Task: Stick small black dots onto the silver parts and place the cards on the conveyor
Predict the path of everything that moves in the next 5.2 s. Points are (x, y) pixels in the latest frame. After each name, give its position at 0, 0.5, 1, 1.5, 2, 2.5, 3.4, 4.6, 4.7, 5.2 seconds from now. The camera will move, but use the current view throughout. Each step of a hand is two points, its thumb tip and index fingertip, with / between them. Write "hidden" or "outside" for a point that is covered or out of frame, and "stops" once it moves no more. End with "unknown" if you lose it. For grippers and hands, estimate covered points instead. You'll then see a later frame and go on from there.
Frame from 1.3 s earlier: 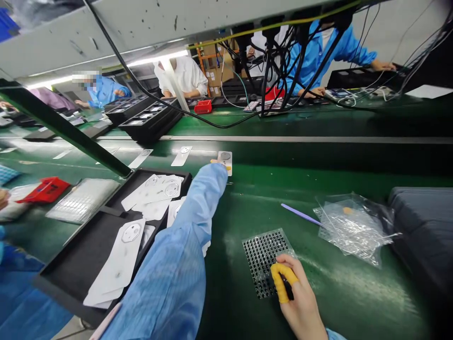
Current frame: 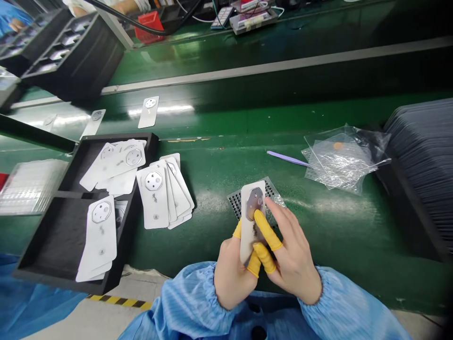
clear sheet of black dots: (256, 202) (256, 202) (249, 207) (251, 211) (243, 206) stops
white card with silver disc: (252, 222) (224, 212) (235, 219) (235, 219) (208, 220) (244, 232) (248, 235) (245, 234) (242, 237) (211, 260)
left hand: (262, 250)/(266, 231) (237, 229)/(205, 197) (248, 232)/(248, 224) (256, 235)/(260, 232) (217, 231)/(187, 205) (258, 255)/(243, 213) (263, 264)/(249, 216) (268, 260)/(249, 211) (261, 258)/(247, 211) (236, 228)/(234, 248)
right hand: (261, 243)/(257, 215) (276, 222)/(277, 200) (267, 228)/(260, 215) (263, 231)/(254, 225) (262, 219)/(255, 214) (252, 233)/(241, 215) (261, 242)/(252, 218) (265, 232)/(254, 209) (272, 222)/(280, 193) (253, 232)/(261, 202)

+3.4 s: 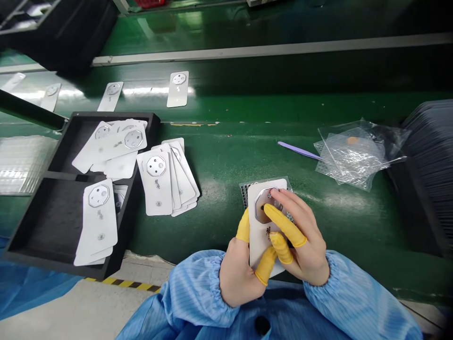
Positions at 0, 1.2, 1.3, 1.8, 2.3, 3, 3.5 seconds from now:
white card with silver disc: (268, 227) (269, 226) (271, 230) (251, 245) (216, 246) (159, 180) (157, 185)
left hand: (275, 255)/(264, 207) (281, 252)/(262, 202) (276, 249)/(260, 201) (253, 219)/(247, 239) (216, 212)/(215, 230) (159, 164)/(149, 161) (225, 220)/(228, 213)
right hand: (275, 233)/(271, 209) (279, 223)/(272, 200) (288, 214)/(302, 184) (268, 224)/(281, 194) (235, 222)/(236, 189) (170, 195)/(178, 169) (271, 225)/(264, 218)

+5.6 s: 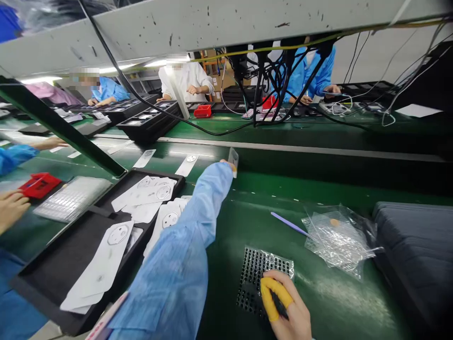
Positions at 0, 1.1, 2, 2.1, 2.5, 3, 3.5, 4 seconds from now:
clear sheet of black dots: (265, 280) (265, 280) (260, 269) (262, 272) (264, 271) (257, 269) stops
white card with silver disc: (233, 161) (250, 278) (244, 276) (244, 276) (244, 276) (234, 281) (245, 288) (239, 267)
left hand: (239, 156)/(235, 158) (259, 323)/(260, 277) (254, 294)/(259, 286) (254, 297)/(259, 290) (253, 294)/(258, 290) (235, 304)/(223, 257) (249, 325)/(252, 284) (233, 286)/(231, 251)
right hand: (271, 292)/(266, 281) (257, 304)/(257, 266) (270, 305)/(264, 287) (269, 305)/(260, 290) (264, 288)/(258, 278) (260, 285)/(256, 275) (251, 300)/(244, 271) (252, 298)/(254, 259)

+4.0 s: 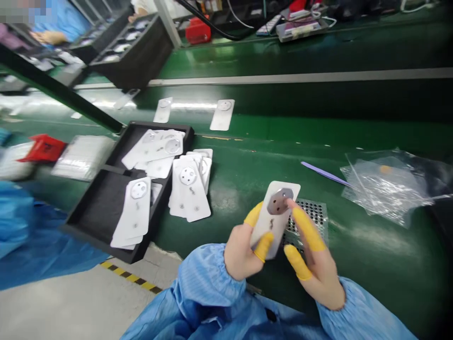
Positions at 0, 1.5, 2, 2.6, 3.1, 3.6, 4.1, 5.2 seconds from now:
white card with silver disc: (275, 218) (186, 184) stops
white card with silver disc: (222, 114) (222, 114) (222, 114) (255, 112) (322, 245) (302, 231) (311, 235) (310, 231)
left hand: (265, 233)/(259, 202) (274, 241)/(284, 239) (254, 142)/(248, 138) (256, 133)/(252, 124) (295, 258)/(302, 230) (284, 255)/(302, 234) (297, 259)/(307, 224) (305, 246)/(297, 216)
right hand: (286, 243)/(291, 210) (286, 244)/(277, 237) (288, 233)/(285, 227) (312, 227)/(312, 222) (323, 246)/(327, 234) (295, 258)/(309, 225) (312, 261)/(320, 233) (314, 236)/(321, 221)

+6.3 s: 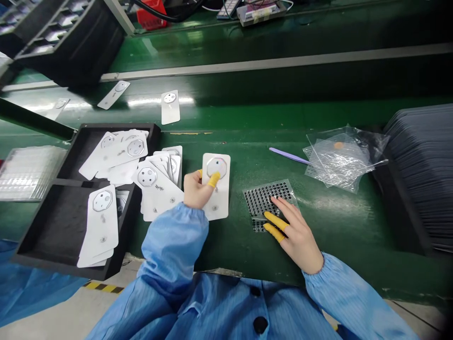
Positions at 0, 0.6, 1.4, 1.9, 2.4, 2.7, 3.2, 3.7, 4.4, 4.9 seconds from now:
clear sheet of black dots: (271, 205) (273, 202) (282, 209) stops
white card with silver disc: (216, 186) (210, 186) (210, 186) (210, 186) (210, 186) (210, 186) (210, 186) (209, 183) (217, 203) (267, 230)
white card with silver disc: (170, 107) (170, 107) (170, 107) (191, 124) (213, 142) (279, 224) (225, 204) (235, 213) stops
left hand: (222, 174)/(216, 181) (263, 226)/(265, 218) (258, 237)/(254, 231) unknown
right hand: (270, 225)/(265, 211) (276, 227)/(273, 213) (270, 217)/(266, 211) (277, 216)/(272, 207) (288, 212)/(289, 205) (290, 214)/(294, 214) (308, 205)/(315, 200) (292, 205)/(300, 196) (291, 215)/(300, 212) (279, 240)/(275, 226)

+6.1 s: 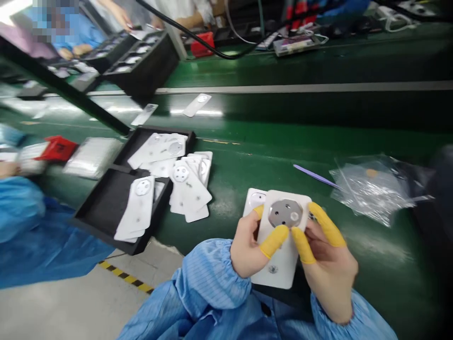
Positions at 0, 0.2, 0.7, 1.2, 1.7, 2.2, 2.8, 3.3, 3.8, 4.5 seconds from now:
clear sheet of black dots: (313, 215) (313, 215) (313, 215) (313, 215) (313, 215) (313, 215) (308, 219) (312, 225) stops
white card with silver disc: (280, 238) (262, 236) (257, 228) (221, 191) (225, 188) (227, 189) (231, 191) stops
left hand: (288, 226)/(287, 212) (273, 208)/(277, 215) (262, 206)/(261, 211) (228, 172)/(222, 172) (228, 173)/(222, 166) (230, 171)/(224, 165) (296, 240)/(291, 234) (293, 243)/(297, 238) (296, 242)/(294, 235) (297, 242)/(294, 232)
right hand: (294, 234)/(310, 210) (282, 229)/(294, 206) (280, 225)/(287, 202) (296, 239)/(299, 220) (298, 240)/(297, 222) (299, 240)/(293, 229) (309, 246)/(307, 229) (300, 240)/(296, 231) (299, 235)/(295, 230) (300, 236)/(297, 229)

